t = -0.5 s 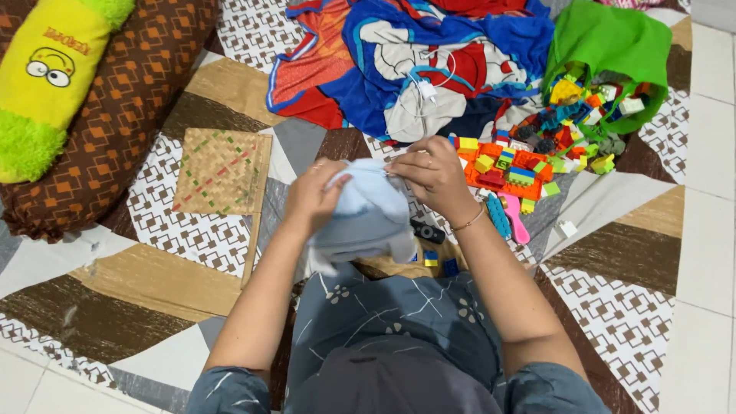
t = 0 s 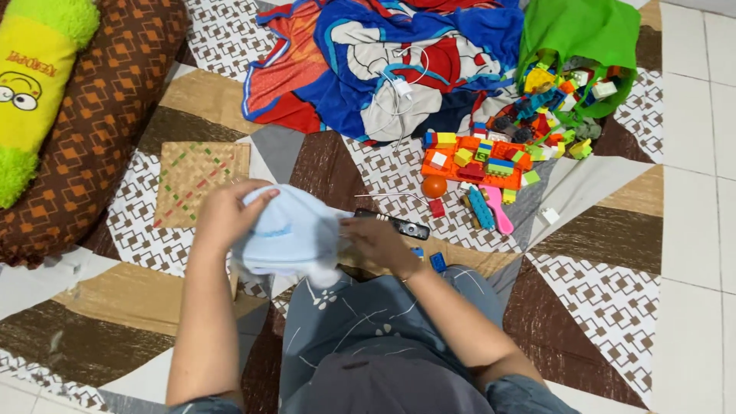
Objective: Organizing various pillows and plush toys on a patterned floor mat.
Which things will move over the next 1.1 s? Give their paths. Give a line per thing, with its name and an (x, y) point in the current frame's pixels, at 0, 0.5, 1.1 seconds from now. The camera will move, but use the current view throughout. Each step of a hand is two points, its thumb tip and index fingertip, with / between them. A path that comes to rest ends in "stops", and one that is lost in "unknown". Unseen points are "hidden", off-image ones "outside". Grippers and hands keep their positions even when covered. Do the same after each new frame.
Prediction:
light blue and white Cinnamoroll plush: (287, 233) (285, 211) (274, 206)
left hand: (275, 194)/(271, 187) (339, 200)/(335, 182) (347, 176)/(348, 161)
right hand: (348, 239)/(339, 232) (345, 223)/(340, 214) (386, 129)/(394, 119)

